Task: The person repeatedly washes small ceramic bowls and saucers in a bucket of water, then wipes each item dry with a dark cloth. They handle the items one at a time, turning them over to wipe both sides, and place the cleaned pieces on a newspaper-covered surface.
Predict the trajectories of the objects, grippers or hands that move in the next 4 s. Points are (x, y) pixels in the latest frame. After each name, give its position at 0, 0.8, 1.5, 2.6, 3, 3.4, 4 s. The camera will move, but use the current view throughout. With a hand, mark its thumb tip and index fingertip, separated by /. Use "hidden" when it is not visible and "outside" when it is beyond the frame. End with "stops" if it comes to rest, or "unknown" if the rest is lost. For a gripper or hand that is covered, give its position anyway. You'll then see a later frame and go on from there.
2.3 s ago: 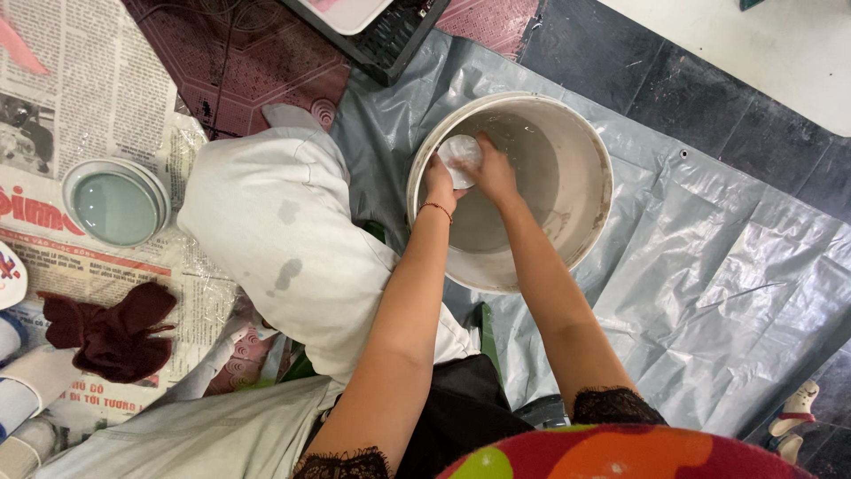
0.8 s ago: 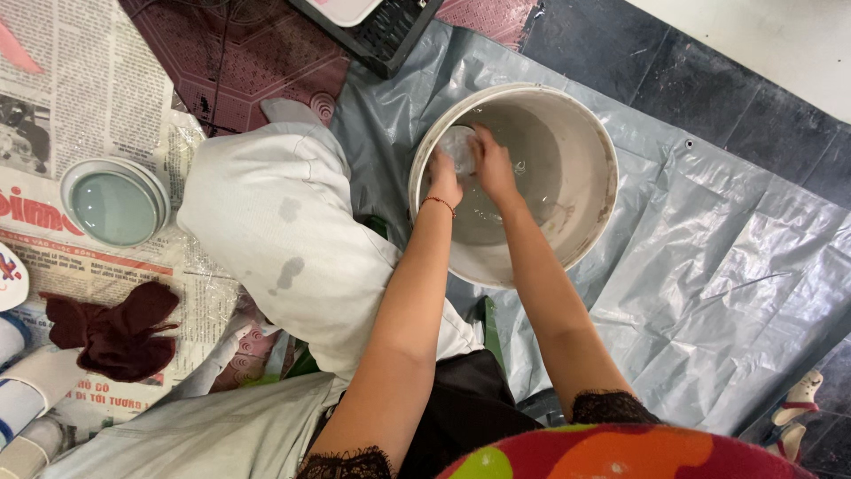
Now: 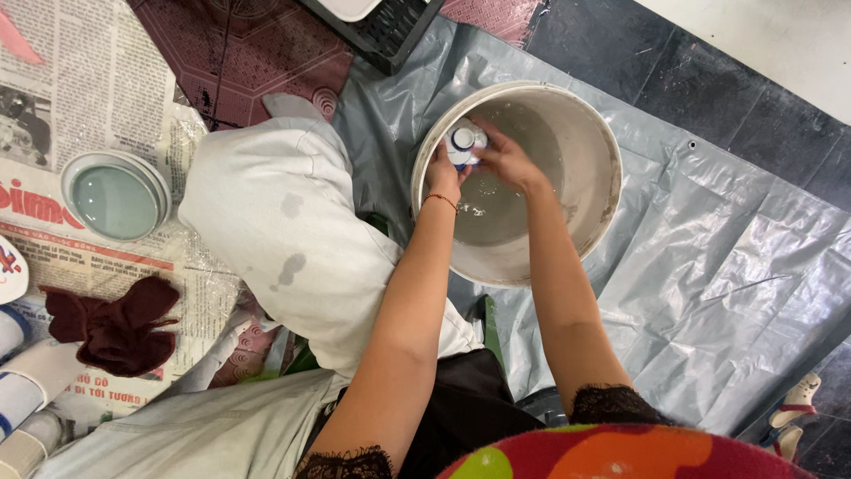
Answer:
white saucer with blue rim: (464, 142) (464, 160) (458, 154) (464, 159) (469, 148) (472, 157) (530, 156)
left hand: (441, 135)/(447, 137) (449, 152)/(443, 152) (450, 160)/(442, 141) (450, 128)/(453, 129) (458, 149)/(452, 145) (459, 156)/(453, 145) (496, 149)/(504, 133)
right hand: (474, 150)/(472, 117) (475, 138)/(468, 135) (466, 146)/(467, 137) (464, 158)/(462, 147) (467, 180)/(476, 146) (489, 151)/(509, 131) (542, 175)/(544, 165)

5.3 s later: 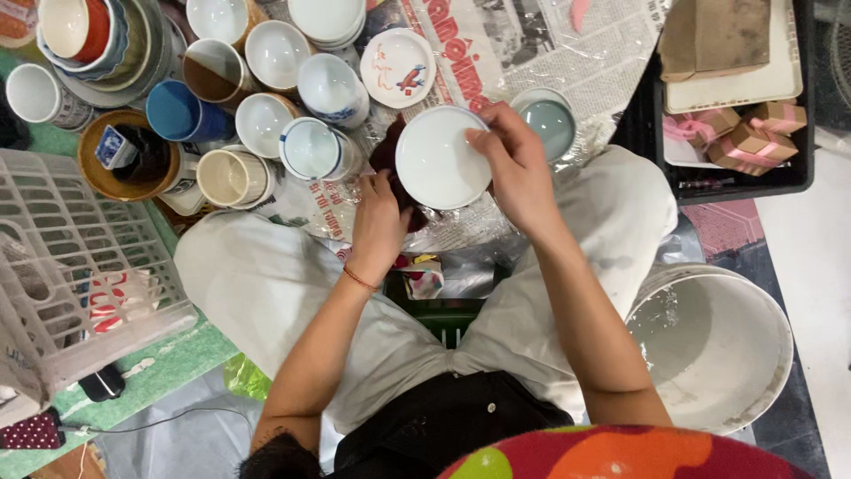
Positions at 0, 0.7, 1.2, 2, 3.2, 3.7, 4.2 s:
white saucer with blue rim: (444, 157) (439, 180) (485, 177) (453, 196) (436, 186) (430, 176) (422, 166)
dark maroon cloth: (394, 170) (414, 205) (449, 230) (443, 175) (445, 184) (439, 172) (434, 176)
left hand: (410, 209)/(387, 168) (410, 178)/(425, 177) (439, 208)/(470, 183) (407, 184)/(450, 179) (400, 192)/(431, 184) (399, 176)/(431, 167) (381, 167)/(436, 152)
right hand: (475, 134)/(474, 137) (461, 155)/(458, 155) (499, 149)/(488, 146) (455, 171)/(465, 159) (412, 240)/(425, 193) (393, 235)/(425, 177) (394, 260)/(417, 203)

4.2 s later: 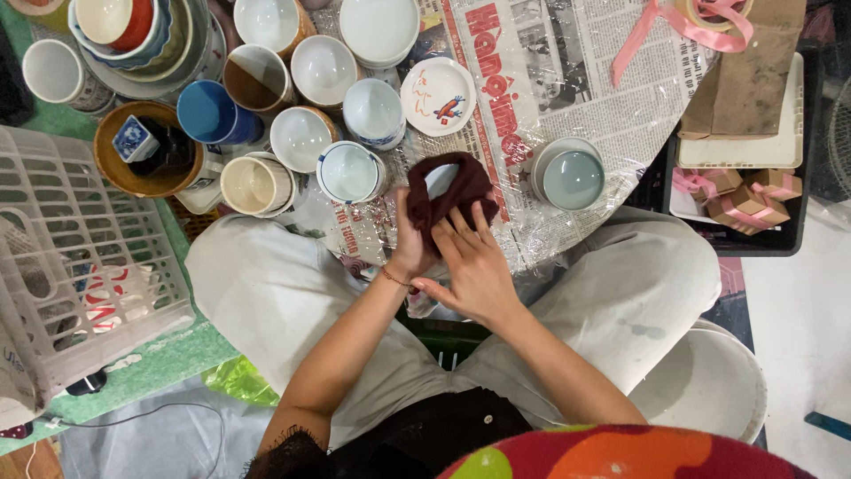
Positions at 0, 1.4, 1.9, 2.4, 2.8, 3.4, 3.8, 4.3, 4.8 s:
white saucer with blue rim: (448, 190) hidden (447, 188) (464, 189) (476, 205) (526, 174) (539, 182) (592, 153) (546, 174)
dark maroon cloth: (451, 197) (454, 190) (458, 186) (474, 189) (472, 206) (495, 203) (474, 212) (529, 201) (483, 210)
left hand: (404, 184)/(460, 176) (413, 189)/(458, 176) (402, 173)/(447, 161) (431, 174)/(463, 172) (453, 187)/(452, 180) (460, 200)/(481, 177) (450, 205)/(476, 181) (434, 185)/(478, 186) (468, 223)/(471, 186)
right hand: (411, 284)/(439, 228) (410, 258)/(453, 195) (463, 221)/(472, 216) (487, 212)/(496, 215) (485, 196)/(494, 183) (552, 166)/(544, 156) (569, 164)/(560, 152) (628, 160)/(625, 141) (580, 173)/(592, 157)

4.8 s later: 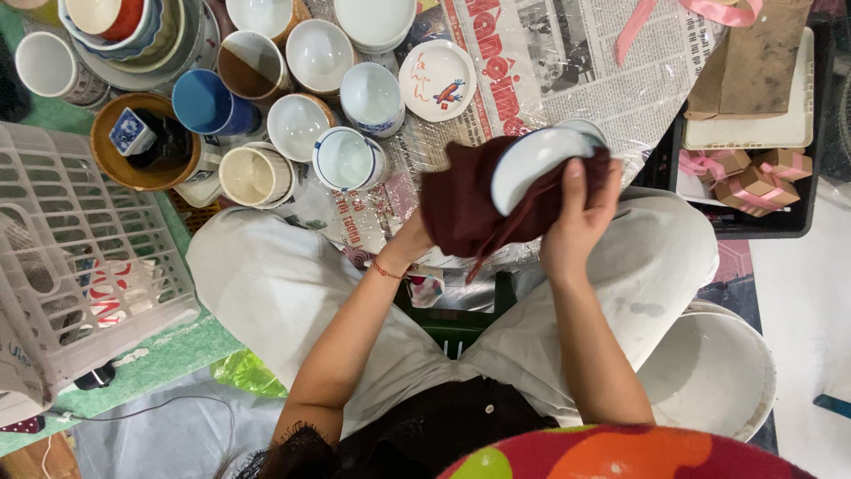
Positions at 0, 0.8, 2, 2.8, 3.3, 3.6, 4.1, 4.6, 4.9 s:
white saucer with blue rim: (540, 169) (486, 218) (472, 192) (481, 191) (496, 194) (488, 211) (487, 199) (482, 186) (470, 182)
dark maroon cloth: (479, 208) (469, 236) (457, 223) (470, 221) (472, 226) (441, 207) (470, 223) (462, 212) (455, 209)
left hand: (465, 221)/(466, 184) (478, 238)/(473, 211) (449, 208)/(449, 201) (460, 204)/(449, 179) (451, 218)/(446, 191) (456, 216)/(464, 184) (474, 216)/(471, 196) (467, 198)/(470, 195) (453, 194)/(458, 176)
right hand: (575, 167)/(586, 151) (483, 228)/(493, 215) (483, 200)/(494, 185) (505, 193)/(519, 179) (513, 193)/(520, 177) (505, 207)/(512, 188) (497, 193)/(507, 182) (495, 193)/(504, 181) (478, 198)/(490, 186)

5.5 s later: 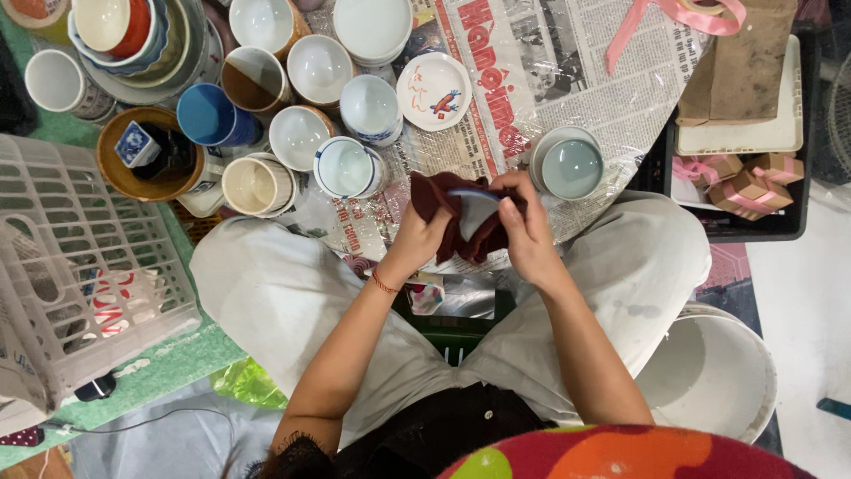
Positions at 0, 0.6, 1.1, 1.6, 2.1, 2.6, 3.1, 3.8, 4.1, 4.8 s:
white saucer with blue rim: (475, 209) (492, 211) (491, 154) (453, 110) stops
dark maroon cloth: (455, 217) (466, 229) (474, 225) (451, 191) (447, 190) (456, 199) (430, 201) (435, 191) stops
small gray-green bowl: (570, 168) (570, 168) (570, 168) (570, 168) (570, 168) (573, 219) (482, 242) (491, 239) (494, 211) (494, 211)
small white bowl: (566, 161) (566, 161) (566, 161) (566, 161) (566, 161) (566, 161) (566, 161) (605, 282) outside (762, 464)
left hand: (454, 202)/(460, 187) (459, 196)/(462, 190) (446, 194)/(449, 194) (460, 225)/(451, 199) (473, 236)/(458, 220) (470, 242)/(465, 209) (442, 244)/(449, 210) (493, 241)/(515, 206) (582, 243)/(582, 218) (654, 406)/(666, 405)
right hand: (502, 199)/(494, 187) (506, 194)/(513, 176) (527, 150)/(536, 157) (479, 120)/(485, 128) (502, 165)/(527, 130) (537, 227)/(571, 168) (479, 256)/(470, 203) (531, 236)/(579, 175) (589, 294)/(693, 249) (661, 403)/(653, 396)

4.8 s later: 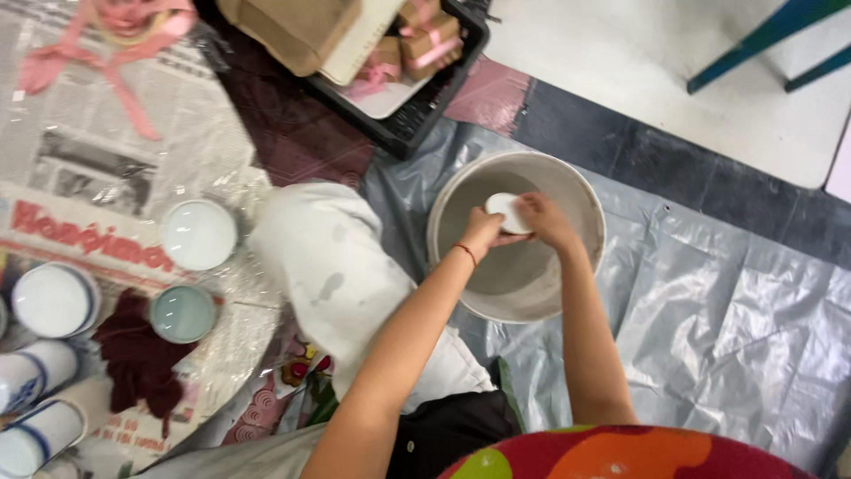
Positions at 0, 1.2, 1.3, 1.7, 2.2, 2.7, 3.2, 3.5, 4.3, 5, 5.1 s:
small white bowl: (508, 213) (487, 195) (484, 193) (485, 196) (483, 188) stops
left hand: (508, 217)/(517, 202) (460, 186)/(481, 189) (455, 184)/(464, 186) (454, 184)/(455, 189) (453, 184)/(455, 191) (459, 189)/(462, 192) (457, 193)/(455, 195) (461, 184)/(457, 190) (467, 202)/(456, 202) stops
right hand: (517, 203)/(516, 200) (476, 190)/(479, 192) (467, 212)/(481, 193) (478, 212)/(478, 206) (475, 220)/(480, 201) (476, 218)/(474, 205) (468, 206)/(470, 178) (488, 203)/(480, 195) (489, 187)/(485, 202) (478, 195)/(481, 180) (480, 194)/(481, 181)

